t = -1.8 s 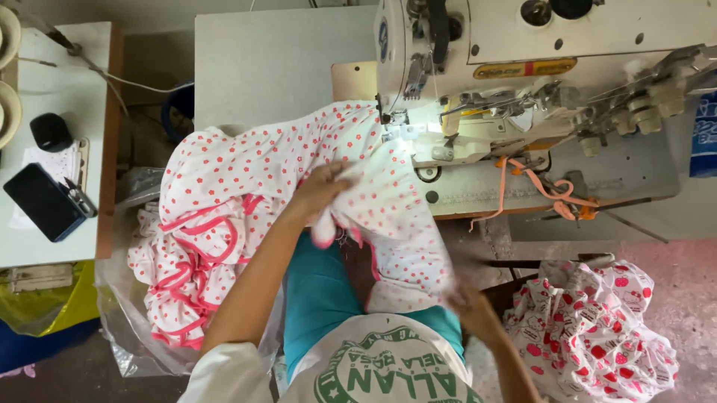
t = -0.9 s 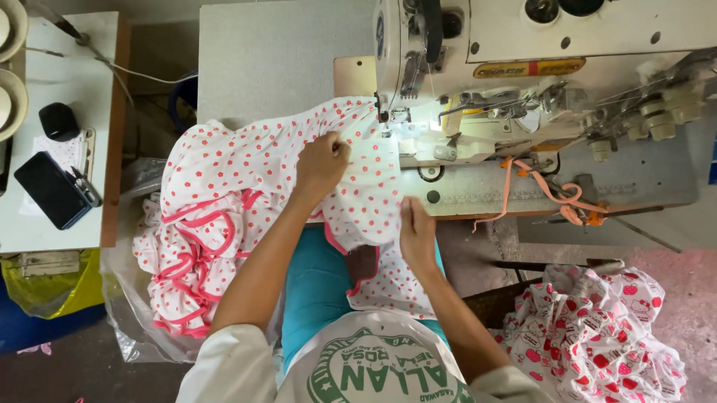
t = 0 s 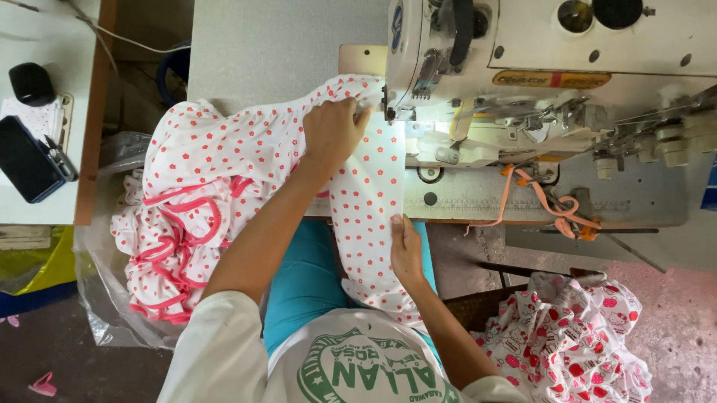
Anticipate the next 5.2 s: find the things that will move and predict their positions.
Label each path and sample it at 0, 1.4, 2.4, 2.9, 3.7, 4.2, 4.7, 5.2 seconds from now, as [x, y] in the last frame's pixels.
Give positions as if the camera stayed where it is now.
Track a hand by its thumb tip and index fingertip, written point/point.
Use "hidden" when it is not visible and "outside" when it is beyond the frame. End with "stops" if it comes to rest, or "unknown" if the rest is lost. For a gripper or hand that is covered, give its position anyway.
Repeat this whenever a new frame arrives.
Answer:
white floral fabric piece with pink trim: [370, 207] [357, 162] [349, 150] [348, 106] [329, 90] stops
white floral fabric piece with pink trim: hidden hidden hidden hidden [419, 270] [361, 214] [368, 206] [367, 228]
left hand: [368, 113]/[349, 120] [328, 104]/[321, 121] [294, 168]/[291, 171] [286, 94]/[283, 101] [429, 227]/[407, 180] [334, 161]/[335, 154] [333, 139]/[325, 141] [344, 156]/[327, 157]
right hand: [397, 219]/[391, 236] [401, 210]/[393, 229] [397, 230]/[384, 245] [398, 235]/[391, 253] [419, 313]/[427, 302] [407, 206]/[411, 197] [412, 190]/[406, 189] [405, 242]/[406, 261]

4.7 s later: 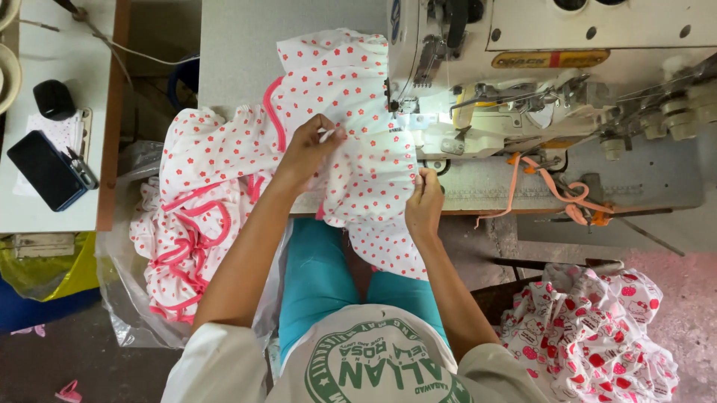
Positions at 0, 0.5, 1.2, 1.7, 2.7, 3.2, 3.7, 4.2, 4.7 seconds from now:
white floral fabric piece with pink trim: [375, 196] [374, 216] [360, 173] [359, 160] [346, 128] [354, 154] [346, 103] [352, 87] [332, 72]
white floral fabric piece with pink trim: hidden hidden hidden hidden hidden hidden hidden [414, 263] [424, 279]
left hand: [338, 131]/[330, 134] [349, 147]/[333, 149] [345, 61]/[328, 65] [312, 183]/[306, 182] [289, 58]/[285, 56] [296, 176]/[292, 183] [289, 102]/[283, 108] [322, 81]/[293, 72] [455, 237]/[429, 180]
right hand: [418, 179]/[412, 179] [413, 231]/[415, 250] [400, 183]/[401, 204] [406, 173]/[395, 186] [405, 173]/[403, 196] [409, 212]/[406, 238] [406, 235]/[397, 257] [407, 166]/[395, 181] [425, 311]/[428, 290]

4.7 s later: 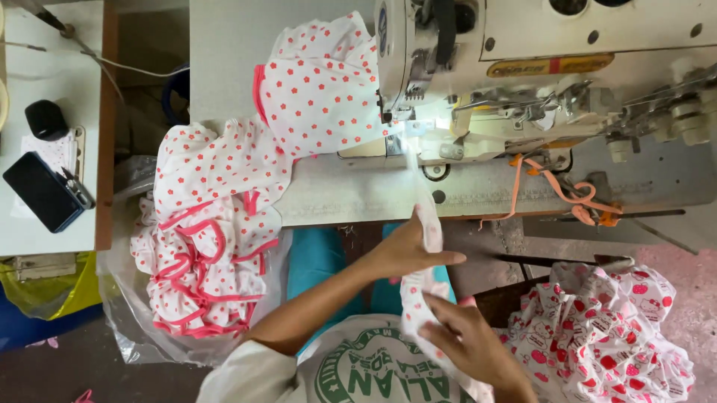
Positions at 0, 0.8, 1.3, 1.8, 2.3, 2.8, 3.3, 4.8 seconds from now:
white floral fabric piece with pink trim: [423, 297] [365, 219] [360, 218] [341, 187] [350, 186] [342, 169] [339, 157] [316, 118]
left hand: [453, 255]/[425, 192] [319, 154]/[318, 160] [333, 132]/[317, 131] [324, 52]/[302, 61] [300, 175]/[299, 186] [293, 101]/[291, 116] [339, 173]/[293, 146] [284, 89]/[258, 83]
right hand: [426, 329]/[428, 306] [411, 218]/[399, 222] [409, 206]/[402, 224] [396, 194]/[397, 215] [403, 193]/[393, 196] [405, 227]/[397, 248] [397, 178]/[397, 199] [405, 227]/[404, 218]

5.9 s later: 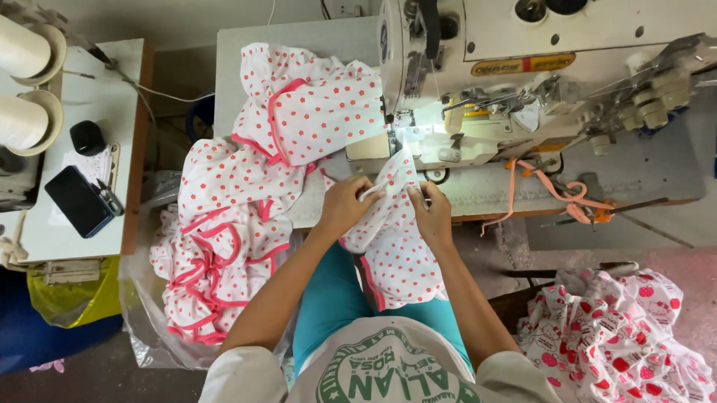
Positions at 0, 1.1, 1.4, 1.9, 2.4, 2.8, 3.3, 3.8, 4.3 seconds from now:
white floral fabric piece with pink trim: [392, 229] [373, 208] [380, 237] [372, 217] [367, 194] [361, 194] [354, 176] [358, 157] [355, 167]
left hand: [384, 195]/[371, 191] [344, 132]/[338, 132] [354, 159]/[349, 159] [354, 126]/[341, 114] [350, 132]/[313, 104] [311, 174]/[305, 186] [304, 106]/[299, 120] [352, 188]/[311, 159] [300, 173]/[294, 181]
right hand: [409, 188]/[410, 188] [410, 201]/[398, 215] [415, 250]/[407, 259] [411, 216]/[404, 232] [400, 171]/[395, 184] [412, 206]/[399, 216] [407, 219]/[401, 237] [401, 171]/[397, 189] [414, 247]/[408, 278]

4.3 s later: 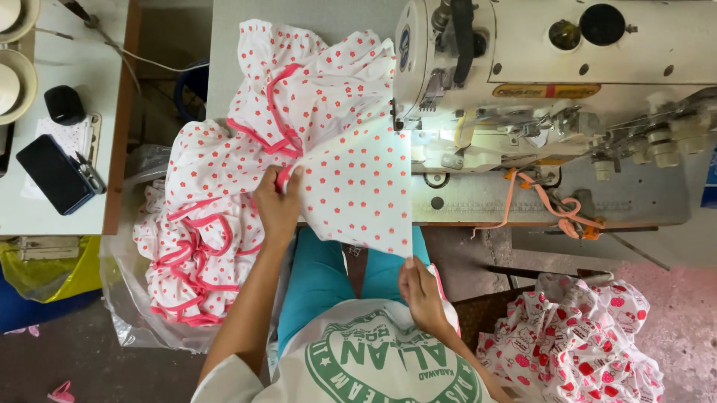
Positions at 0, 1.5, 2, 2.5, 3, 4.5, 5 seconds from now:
white floral fabric piece with pink trim: [356, 168] [326, 114] stops
white floral fabric piece with pink trim: [443, 302] [416, 283] [386, 232] [391, 239] [363, 220] [373, 200] [367, 181]
left hand: [298, 170]/[291, 179] [396, 189]/[388, 168] [361, 185]/[360, 186] [380, 207]/[365, 198] [313, 152]/[309, 157] [357, 162]/[315, 141] [331, 159]/[321, 161]
right hand: [409, 257]/[400, 287] [468, 327]/[460, 333] [416, 192]/[414, 190] [420, 189]/[415, 192] [411, 207]/[407, 207] [402, 180]/[391, 192] [403, 214]/[395, 233]

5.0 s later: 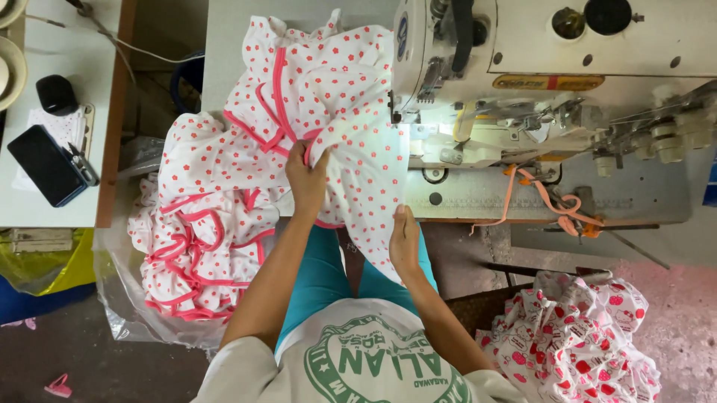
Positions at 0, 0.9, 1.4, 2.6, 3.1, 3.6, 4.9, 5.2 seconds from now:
white floral fabric piece with pink trim: [364, 174] [361, 143] [348, 142] [339, 85] stops
white floral fabric piece with pink trim: hidden hidden hidden [408, 276] [367, 227] [371, 229] [365, 202] [364, 197]
left hand: [328, 151]/[318, 153] [355, 191]/[317, 163] [310, 156]/[303, 163] [444, 220]/[415, 184] [346, 163]/[338, 162] [350, 155]/[346, 151] [353, 112]/[339, 109] [376, 83]/[380, 77]
right hand: [401, 208]/[393, 227] [400, 179]/[390, 196] [398, 247]/[388, 272] [417, 310]/[412, 300] [409, 197]/[414, 190] [411, 248]/[395, 250] [396, 204]/[391, 210] [392, 194]/[391, 213]

